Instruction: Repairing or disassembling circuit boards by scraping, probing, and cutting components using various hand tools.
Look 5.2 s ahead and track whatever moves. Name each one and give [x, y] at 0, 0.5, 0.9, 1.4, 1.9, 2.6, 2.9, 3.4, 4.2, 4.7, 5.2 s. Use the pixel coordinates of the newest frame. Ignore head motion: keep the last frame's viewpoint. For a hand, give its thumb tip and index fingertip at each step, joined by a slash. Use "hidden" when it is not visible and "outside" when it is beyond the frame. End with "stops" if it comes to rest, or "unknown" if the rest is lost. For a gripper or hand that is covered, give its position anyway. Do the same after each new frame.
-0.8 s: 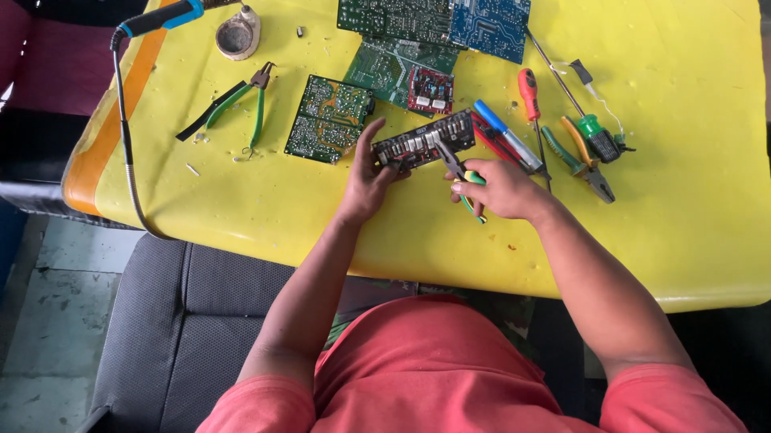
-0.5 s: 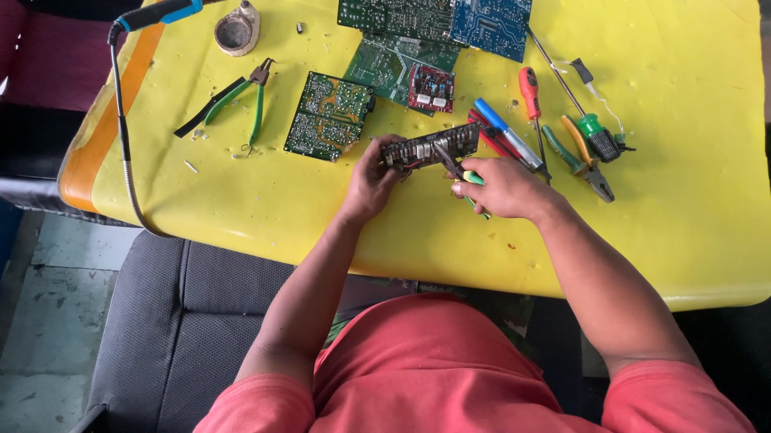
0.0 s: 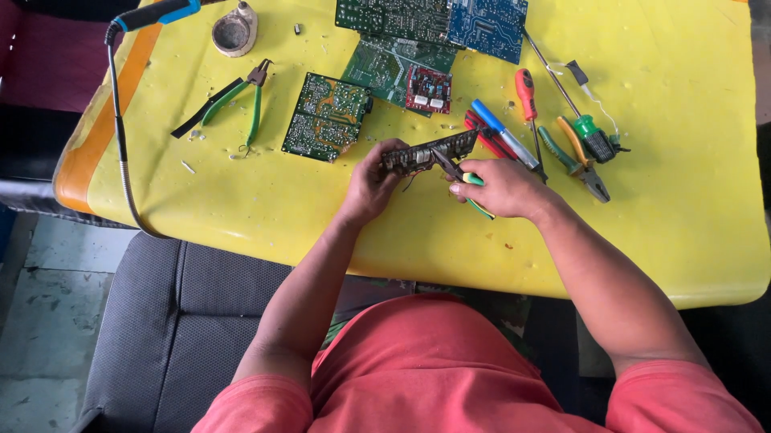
black rectangular circuit board: [430, 152] [432, 162] [432, 169] [423, 141] [422, 141] [425, 148] [428, 153] [429, 161] [420, 151] [397, 126] [416, 145]
green and yellow needle-nose pliers: [463, 179] [461, 194] [455, 202] [448, 197] [443, 193] [442, 194] [443, 194] [446, 194] [468, 194] [472, 164] [479, 185]
left hand: [401, 171]/[404, 149] [397, 172]/[403, 159] [396, 172]/[405, 160] [392, 162]/[389, 139] [390, 162]/[386, 137] [392, 164]/[389, 138] [389, 161]/[381, 122] [393, 165]/[392, 132] [390, 158]/[386, 130] [370, 150]/[356, 125] [379, 157]/[364, 119]
right hand: [453, 188]/[457, 192] [453, 196]/[454, 205] [457, 199]/[446, 210] [441, 204]/[442, 208] [435, 199]/[438, 203] [432, 195]/[425, 192] [435, 198]/[432, 208] [443, 212]/[449, 211] [469, 205]/[471, 188] [464, 174]/[474, 146] [465, 161]/[476, 131]

